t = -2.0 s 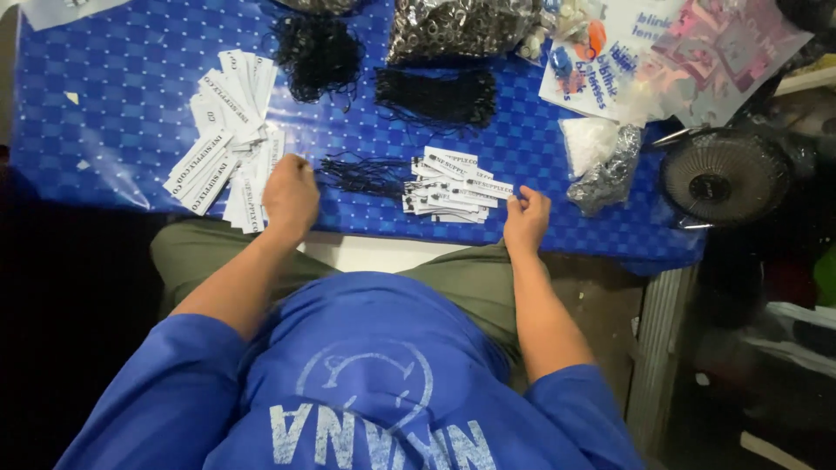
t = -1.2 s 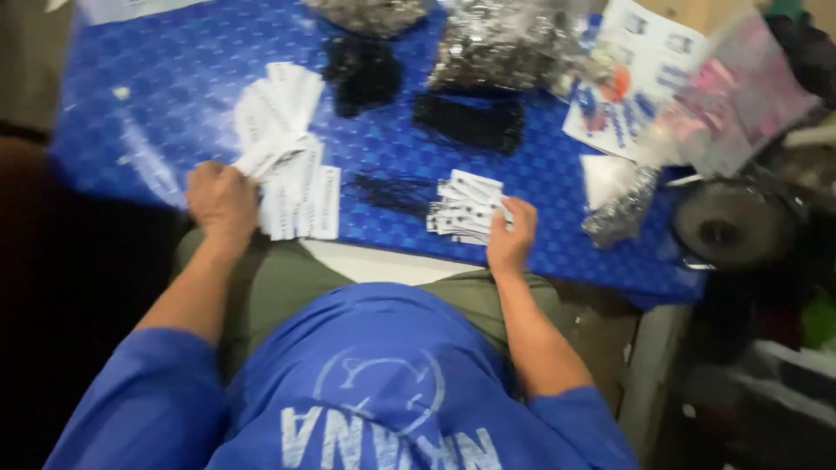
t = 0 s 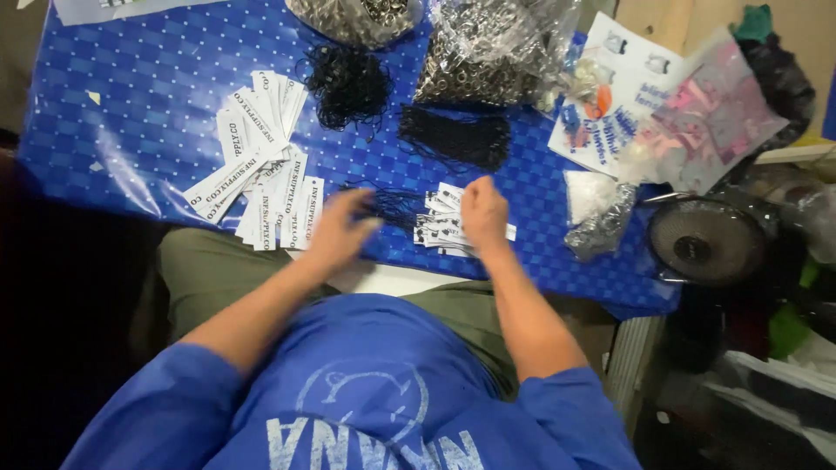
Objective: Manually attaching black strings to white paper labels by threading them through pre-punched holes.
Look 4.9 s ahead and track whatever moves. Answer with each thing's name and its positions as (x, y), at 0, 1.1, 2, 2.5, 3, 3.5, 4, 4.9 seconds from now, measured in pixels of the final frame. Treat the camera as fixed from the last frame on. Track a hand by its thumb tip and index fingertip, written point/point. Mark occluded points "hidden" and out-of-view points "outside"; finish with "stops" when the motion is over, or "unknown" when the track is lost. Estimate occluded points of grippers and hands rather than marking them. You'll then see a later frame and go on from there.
white paper label: hidden hidden hidden hidden hidden (303, 177) (393, 248) (390, 295)
white paper label: hidden hidden hidden hidden hidden (323, 190) (348, 220) (348, 220)
black string: (455, 185) (420, 250) (423, 284) (420, 282) (420, 282) (432, 266) (404, 245) (408, 266)
left hand: (380, 223)/(372, 191) (383, 233)/(376, 228) (246, 187)/(219, 170) (322, 226)/(302, 208) (297, 201)/(274, 193) (301, 194)/(290, 184) (378, 268)/(382, 227) (396, 269)/(409, 261)
right hand: (469, 189)/(470, 195) (458, 276)/(454, 271) (433, 273)/(431, 274) (429, 273)/(430, 274) (430, 274)/(430, 275) (432, 264)/(433, 268) (408, 247)/(401, 251) (416, 272)/(412, 279)

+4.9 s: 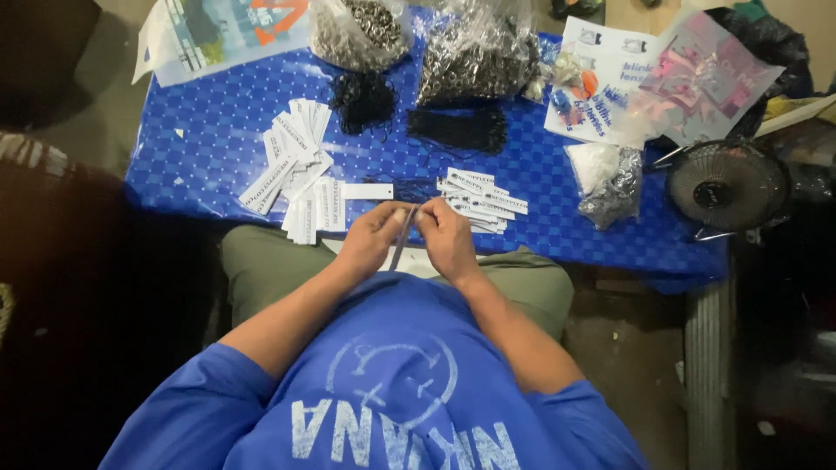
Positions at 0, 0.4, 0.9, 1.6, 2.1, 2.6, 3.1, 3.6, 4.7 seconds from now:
white paper label: (402, 238) (403, 250) (399, 218) (490, 212) (496, 207) hidden hidden hidden hidden
white paper label: (367, 191) (367, 191) (367, 191) (367, 191) (368, 187) (348, 172) (354, 176) (356, 182) (350, 184)
black string: (414, 209) (411, 222) (384, 189) (409, 208) hidden hidden hidden hidden hidden
black string: hidden hidden hidden hidden hidden hidden (458, 162) (455, 154) (445, 236)
left hand: (403, 210)/(415, 208) (403, 222)/(407, 229) (372, 186)/(381, 190) (360, 212)/(357, 219) (355, 206)/(352, 186) (340, 193)/(333, 194) (348, 204)/(344, 201) (351, 206)/(336, 187) (419, 232)/(421, 228)
right hand: (421, 213)/(419, 221) (416, 228)/(420, 225) (407, 242)/(407, 230) (518, 215)/(516, 209) (530, 211)/(532, 205) (483, 181)/(484, 159) (464, 172)/(470, 168) (463, 162)/(467, 167) (469, 243)/(469, 231)

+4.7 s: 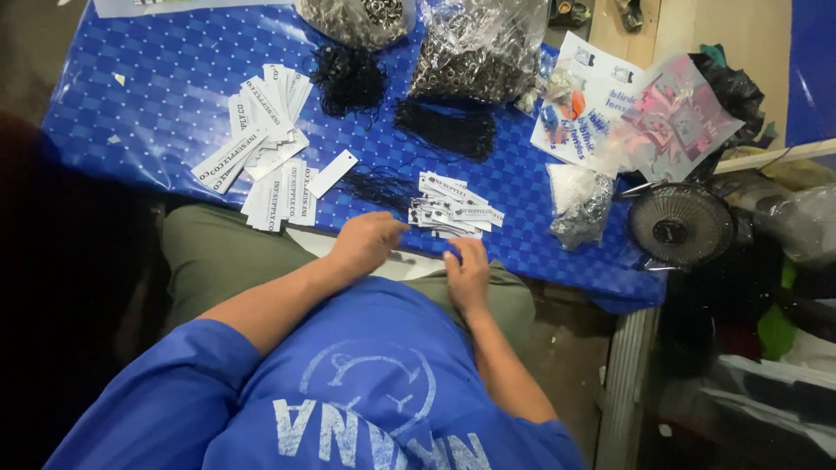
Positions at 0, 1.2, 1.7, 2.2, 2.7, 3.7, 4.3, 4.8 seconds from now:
white paper label: (332, 174) (332, 145) (405, 205) (405, 213) (392, 244) (454, 211) (456, 203) hidden
black string: (426, 243) (418, 252) (417, 195) (418, 199) (400, 209) (381, 188) hidden hidden
left hand: (399, 236)/(403, 232) (323, 158)/(322, 155) (400, 219)/(410, 191) (401, 223)/(410, 195) (395, 207)/(399, 215) (316, 165)/(319, 173) (312, 199)/(317, 180) (306, 208)/(309, 187)
right hand: (449, 253)/(450, 241) (431, 229)/(428, 241) (422, 199)/(418, 205) (426, 198)/(421, 209) (406, 211)/(404, 220) (472, 223)/(473, 214) (476, 192)/(476, 184) (467, 183)/(473, 178)

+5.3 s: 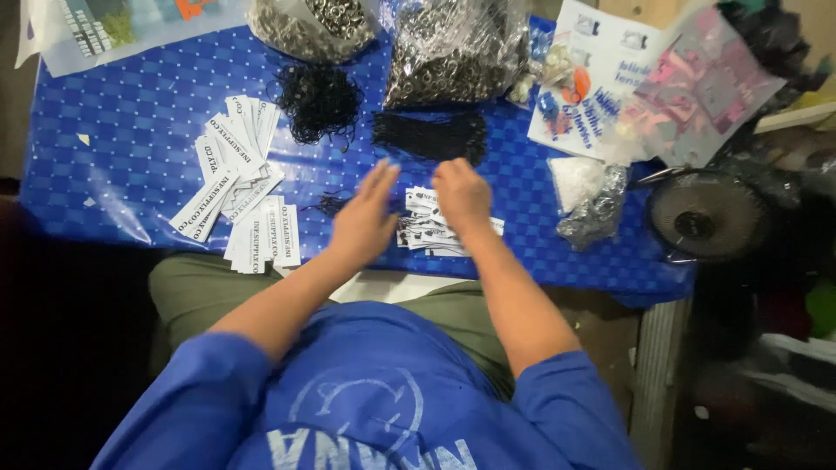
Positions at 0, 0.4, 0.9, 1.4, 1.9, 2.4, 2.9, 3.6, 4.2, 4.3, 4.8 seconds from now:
white paper label: hidden hidden hidden hidden (232, 173) (258, 172) (377, 247) (361, 273) (367, 280) (368, 279) (379, 242)
black string: (426, 170) (438, 182) (407, 250) (422, 259) (433, 253) (383, 242) (388, 240) (378, 246) (378, 246) (378, 244) (376, 222)
left hand: (393, 221)/(396, 167) (387, 179)/(385, 181) (408, 247)/(412, 228) (307, 214)/(298, 198) (225, 194)/(213, 197) (255, 183)/(260, 175) (374, 270)/(380, 235) (362, 247)/(379, 244) (371, 241)/(366, 245) (371, 239)/(364, 245) (370, 212)/(363, 221)
right hand: (435, 179)/(440, 181) (481, 197)/(484, 197) (407, 268)/(412, 245) (424, 257)/(422, 256) (439, 248)/(433, 252) (388, 237)/(382, 237) (394, 238)/(388, 249) (380, 249)/(378, 261) (375, 256)/(375, 261) (378, 254)/(375, 260) (369, 256)/(371, 249)

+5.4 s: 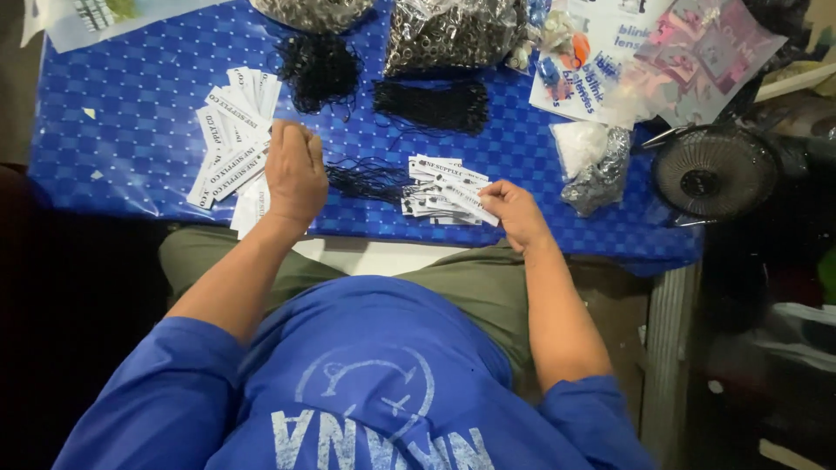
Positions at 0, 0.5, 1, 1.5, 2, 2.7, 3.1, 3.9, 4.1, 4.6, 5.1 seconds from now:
white paper label: hidden hidden hidden hidden hidden hidden hidden (266, 158) (278, 150) (384, 200) (390, 207)
black string: (379, 162) (375, 188) hidden hidden hidden hidden hidden hidden hidden hidden hidden
black string: hidden hidden (465, 149) (440, 150) (440, 171) (419, 219) (412, 224) (433, 215) (417, 205) (395, 186) (394, 201)
left hand: (310, 135)/(310, 150) (323, 186)/(315, 189) (307, 193)/(303, 174) (384, 188)/(384, 144) (389, 166)/(385, 167) (413, 212)/(421, 182) (415, 216)/(420, 186) (250, 171)/(238, 165) (277, 172)/(271, 173) (377, 218)/(382, 178) (382, 208)/(394, 202)
right hand: (483, 204)/(482, 196) (487, 185)/(483, 181) (474, 158)/(477, 150) (459, 159)/(460, 162) (490, 185)/(492, 181) (416, 223)/(417, 209) (407, 220)/(407, 227) (446, 209)/(443, 216) (424, 202)/(420, 205) (404, 185)/(402, 195) (404, 195)/(402, 207)

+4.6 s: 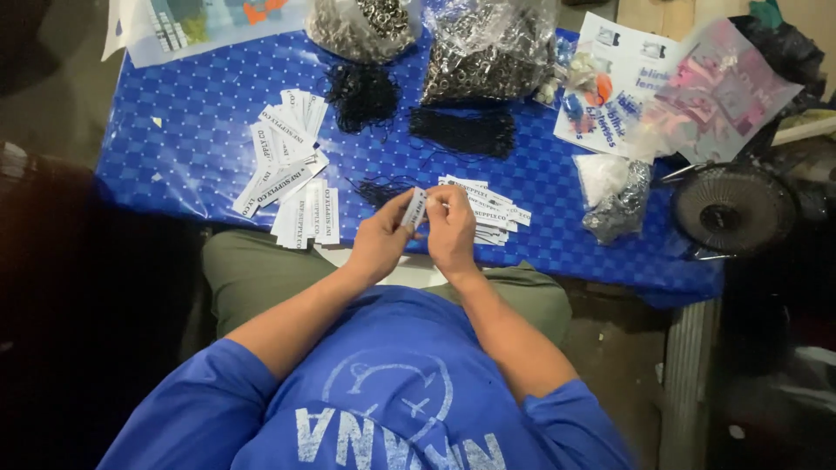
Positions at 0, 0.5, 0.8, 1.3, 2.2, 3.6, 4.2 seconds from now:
white paper label: (413, 211) (419, 218) (411, 243) (408, 250) (476, 234) stops
black string: (426, 197) (424, 211) (419, 210) (422, 207) (403, 205) hidden hidden
left hand: (407, 227)/(414, 190) (413, 217)/(424, 213) (415, 220)/(420, 214) (417, 205)/(412, 204) (349, 187)/(344, 192) (357, 201)/(358, 184) (366, 216)/(369, 203)
right hand: (435, 197)/(432, 206) (434, 206)/(432, 217) (424, 211)/(426, 221) (425, 221)/(412, 227) (475, 248)/(476, 228) (497, 181)/(502, 178) (491, 173)/(501, 171)

